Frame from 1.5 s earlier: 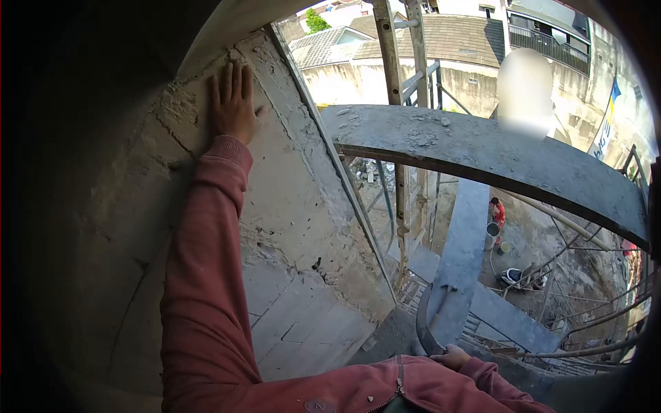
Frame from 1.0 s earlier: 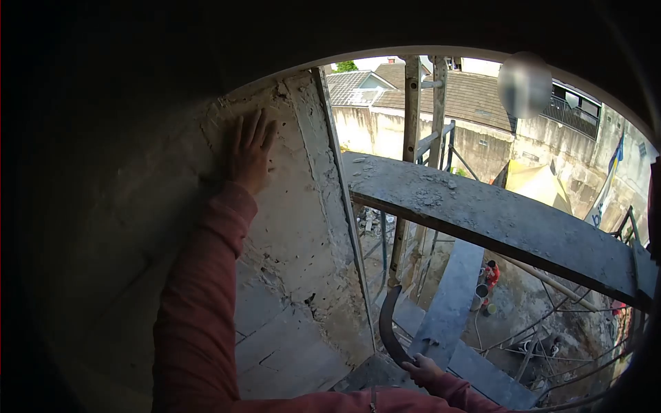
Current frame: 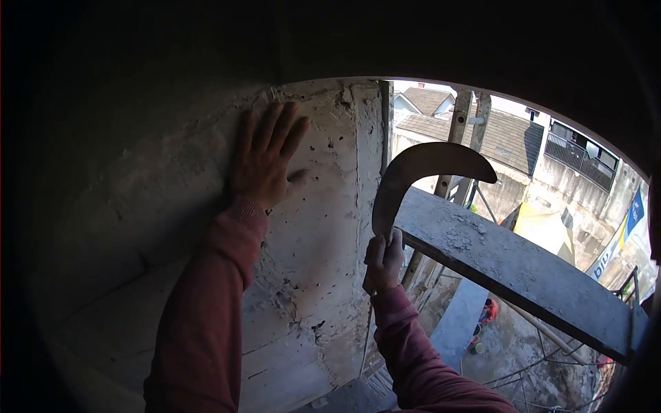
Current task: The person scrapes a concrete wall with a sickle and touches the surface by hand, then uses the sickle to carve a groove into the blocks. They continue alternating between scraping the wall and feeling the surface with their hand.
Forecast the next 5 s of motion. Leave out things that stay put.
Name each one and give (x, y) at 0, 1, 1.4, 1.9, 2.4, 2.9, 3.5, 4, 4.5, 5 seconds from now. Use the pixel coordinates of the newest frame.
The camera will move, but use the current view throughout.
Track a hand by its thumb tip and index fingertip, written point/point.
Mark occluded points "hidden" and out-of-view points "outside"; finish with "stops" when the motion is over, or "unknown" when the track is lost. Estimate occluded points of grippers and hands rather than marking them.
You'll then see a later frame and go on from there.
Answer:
curved metal sickle: (397, 181) (401, 180) (410, 178) (363, 145) (385, 140) (379, 124) (370, 237) (358, 272) (338, 293) (378, 405)
right hand: (379, 235)/(379, 236) (374, 231)/(372, 231) (379, 224)/(376, 226) (373, 208)/(376, 209) (391, 194)/(397, 189) (395, 183)/(403, 169) (373, 283)/(378, 275) (361, 305)/(358, 312) (353, 337)/(353, 340) outside

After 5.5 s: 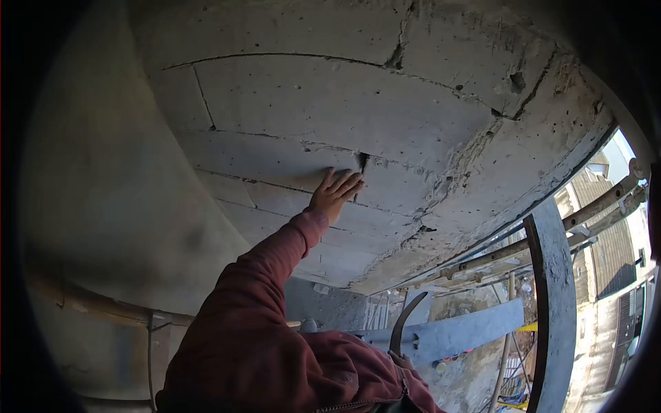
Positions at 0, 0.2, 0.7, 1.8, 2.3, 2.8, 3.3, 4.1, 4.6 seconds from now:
curved metal sickle: (398, 328) (385, 314) (341, 313) (353, 210) (402, 222) (409, 224) (415, 232) (401, 229) (415, 222)
left hand: (343, 200)/(365, 183) (308, 218)/(308, 181) (242, 261)/(219, 232) (362, 224)/(360, 234) (416, 232)/(404, 236) (423, 232)/(410, 235) (426, 239)/(416, 242) (419, 234)/(417, 239) (437, 226)/(441, 233)
right hand: (388, 350)/(391, 357) (378, 343)/(386, 349) (350, 341)/(361, 341) (374, 276)/(376, 272) (436, 262)/(437, 259) (443, 260)/(446, 257) (446, 259)/(449, 258) (441, 253)/(448, 254) (459, 239)/(465, 242)

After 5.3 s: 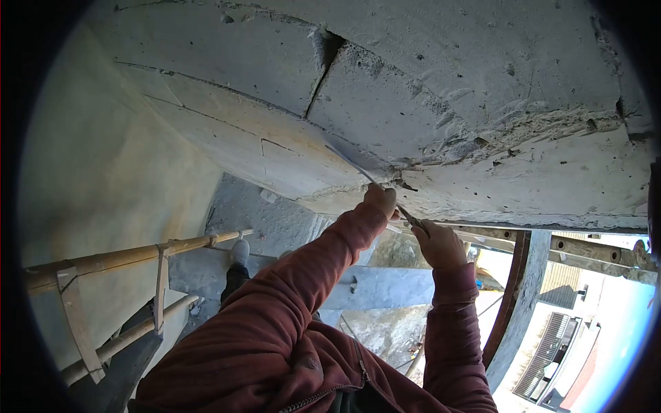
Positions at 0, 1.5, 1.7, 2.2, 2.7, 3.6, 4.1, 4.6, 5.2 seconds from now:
curved metal sickle: (366, 174) (261, 115) (331, 144) (313, 137) (341, 147) (320, 131) (319, 131) (258, 105) (286, 113)
left hand: (397, 189)/(390, 193) (300, 135)/(281, 136) (342, 169)/(319, 157) (324, 162)/(297, 147) (347, 170)/(323, 158) (331, 160)/(305, 145) (328, 158)/(300, 145) (271, 134)/(248, 123) (288, 140)/(263, 126)
right hand: (420, 230)/(426, 230) (332, 177)/(337, 178) (361, 207)/(361, 210) (341, 198)/(342, 206) (370, 207)/(370, 215) (350, 200)/(351, 205) (347, 199)/(348, 206) (292, 174)/(297, 183) (311, 180)/(313, 192)

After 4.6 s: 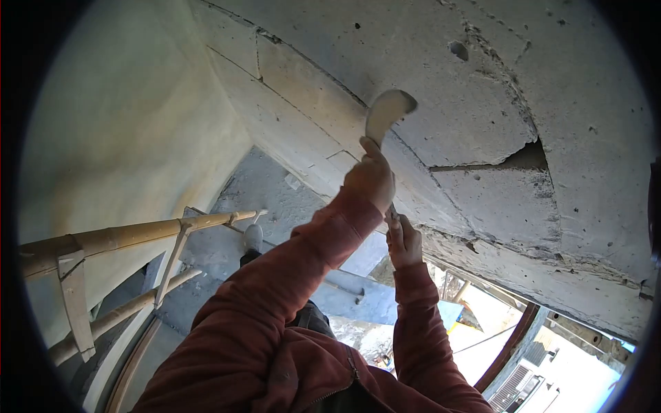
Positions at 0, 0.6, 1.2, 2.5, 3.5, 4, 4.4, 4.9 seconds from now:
curved metal sickle: (376, 127) (404, 150) (364, 107) (378, 132) (373, 123) (341, 90) (348, 91) (342, 84)
left hand: (383, 167)/(360, 143) (399, 181)/(376, 154) (381, 151)/(359, 135) (379, 173)/(361, 149) (380, 163)/(362, 147) (358, 130)/(338, 120) (362, 131)/(342, 119) (358, 126)/(338, 114)
right hand: (395, 220)/(388, 224) (411, 231)/(402, 237) (393, 208)/(391, 212) (390, 222)/(383, 231) (389, 219)/(384, 227) (378, 193)/(374, 201) (377, 195)/(374, 202) (373, 188)/(371, 193)

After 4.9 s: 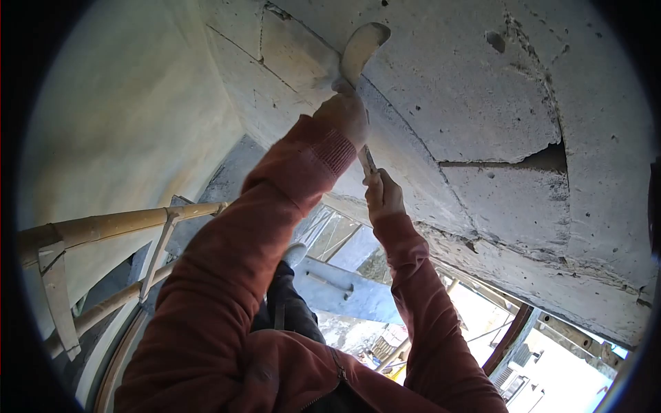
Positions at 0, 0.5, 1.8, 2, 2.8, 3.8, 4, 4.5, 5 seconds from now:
curved metal sickle: (352, 68) (331, 37) (307, 35) (382, 101) (308, 32) (373, 89) (382, 106) (301, 34) (268, 10)
left hand: (366, 114)/(346, 99) (352, 93)/(330, 79) (314, 71)/(294, 62) (362, 123)/(342, 102) (322, 73)/(298, 63) (382, 129)/(361, 115) (383, 132)/(360, 115) (313, 69)/(296, 62) (284, 48)/(269, 43)
right hand: (379, 181)/(375, 186) (370, 169)/(366, 174) (336, 139)/(332, 149) (384, 187)/(367, 199) (342, 147)/(340, 162) (395, 200)/(387, 212) (401, 200)/(393, 211) (336, 139)/(340, 153) (297, 116)/(301, 133)

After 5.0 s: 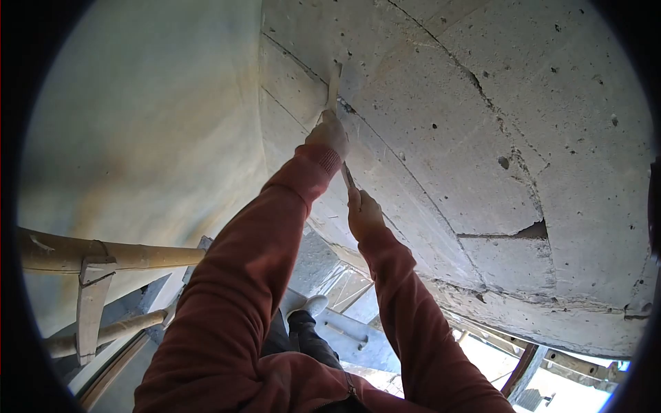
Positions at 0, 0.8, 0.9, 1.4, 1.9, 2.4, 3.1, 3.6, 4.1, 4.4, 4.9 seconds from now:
curved metal sickle: (333, 98) (350, 338) (341, 334) (355, 339) (403, 243) (385, 220) (321, 152) (297, 133) (401, 236) (408, 243) (406, 243)
left hand: (343, 134)/(330, 127) (351, 213)/(345, 181) (356, 236)/(352, 204) (363, 218)/(352, 184) (290, 275)/(274, 248) (268, 220)/(256, 162) (488, 54)/(524, 23) (485, 58)/(517, 22) (485, 58)/(512, 21) (515, 82)/(552, 50) (518, 91)/(548, 48)
right hand: (355, 196)/(353, 208) (336, 379)/(340, 381) (335, 380)/(339, 382) (345, 378)/(347, 380) (410, 284)/(413, 288) (394, 260)/(401, 266) (337, 198)/(343, 206) (303, 167)/(310, 180) (411, 281)/(416, 288) (416, 289)/(419, 296) (412, 281)/(417, 288)

